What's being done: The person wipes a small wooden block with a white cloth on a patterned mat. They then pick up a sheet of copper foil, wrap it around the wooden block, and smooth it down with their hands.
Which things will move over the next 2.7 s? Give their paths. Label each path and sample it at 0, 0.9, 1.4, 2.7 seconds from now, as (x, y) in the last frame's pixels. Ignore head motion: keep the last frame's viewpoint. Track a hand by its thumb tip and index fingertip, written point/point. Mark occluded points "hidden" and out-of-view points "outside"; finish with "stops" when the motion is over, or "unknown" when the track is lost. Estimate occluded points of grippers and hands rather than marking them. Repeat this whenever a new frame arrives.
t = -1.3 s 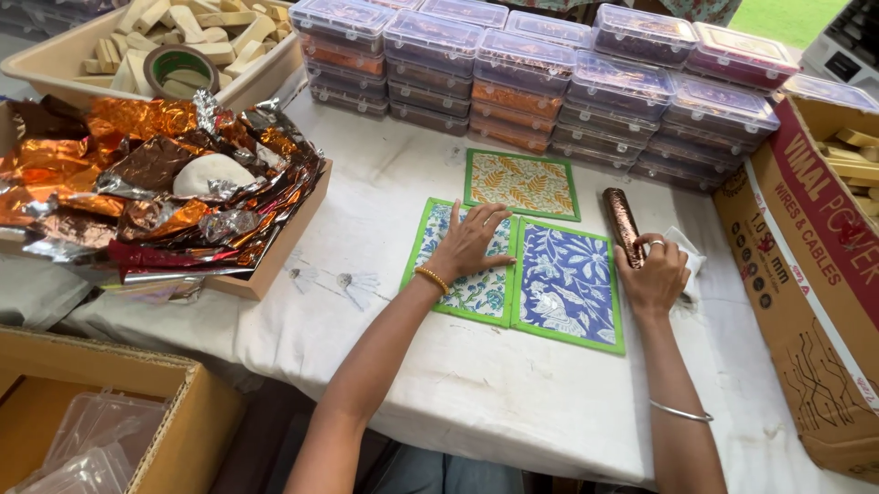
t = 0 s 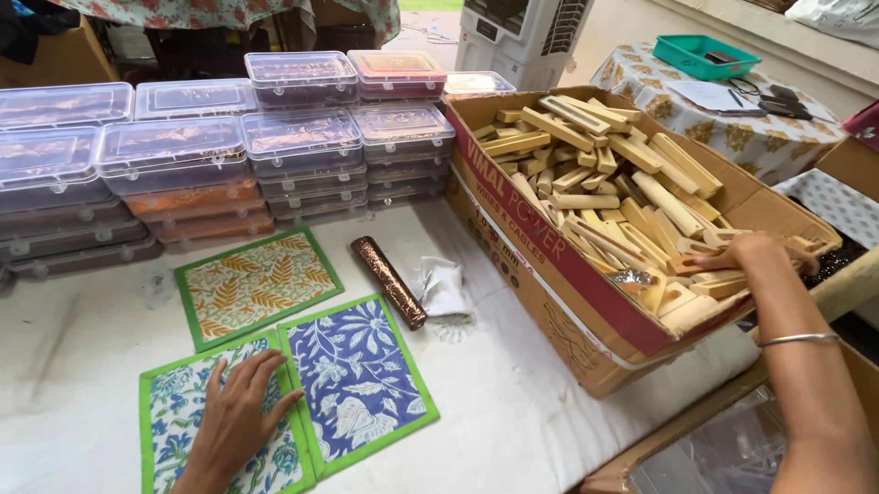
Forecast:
grooved wooden block: hidden (722, 210) (470, 239) (178, 297)
grooved wooden block: hidden hidden (537, 150) (279, 286)
small white cloth: (444, 290) (444, 290) (444, 290) (395, 254)
left hand: (300, 396)/(281, 358) (300, 388)/(281, 353) (263, 375)/(254, 356) (185, 320)/(148, 316)
right hand: (698, 256)/(740, 241) (738, 258)/(740, 245) (507, 199)/(508, 197) (398, 239)/(406, 232)

